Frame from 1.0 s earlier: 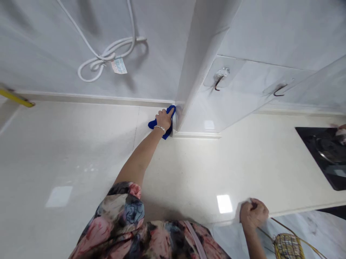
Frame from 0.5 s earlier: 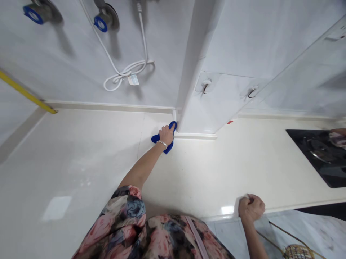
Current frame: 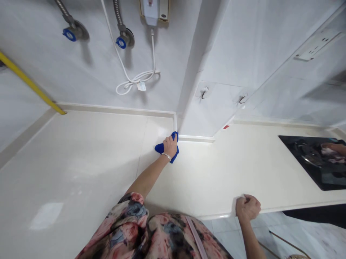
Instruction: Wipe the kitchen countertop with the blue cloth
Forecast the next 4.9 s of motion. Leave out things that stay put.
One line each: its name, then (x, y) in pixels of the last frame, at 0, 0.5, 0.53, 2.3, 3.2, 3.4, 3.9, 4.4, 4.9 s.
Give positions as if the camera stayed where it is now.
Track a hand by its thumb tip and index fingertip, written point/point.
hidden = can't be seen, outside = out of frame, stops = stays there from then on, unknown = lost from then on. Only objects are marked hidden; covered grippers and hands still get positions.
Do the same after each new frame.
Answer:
blue cloth: (169, 147) (171, 151) (171, 152) (168, 129) (165, 151) (169, 155) (181, 154) (188, 152) (196, 152)
left hand: (173, 143)/(176, 134) (176, 148)/(173, 139) (176, 148)/(173, 139) (173, 123)/(173, 122) (171, 146)/(172, 143) (175, 150)/(175, 146) (188, 148)/(187, 146) (196, 147)/(194, 147) (206, 148)/(206, 148)

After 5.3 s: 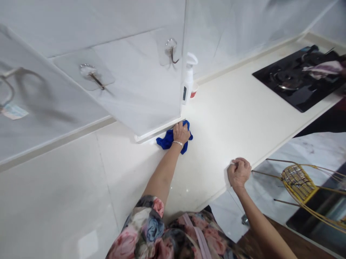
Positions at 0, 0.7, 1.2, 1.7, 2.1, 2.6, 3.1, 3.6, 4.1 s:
blue cloth: (177, 137) (153, 152) (135, 167) (151, 160) (156, 156) (166, 151) (175, 145) (176, 140) (173, 142)
left hand: (186, 130)/(186, 127) (159, 144)/(159, 135) (140, 157)/(136, 149) (153, 150)/(152, 147) (159, 146)/(158, 145) (170, 141)/(170, 140) (181, 136)/(180, 134) (187, 134)/(187, 130) (182, 133)/(181, 124)

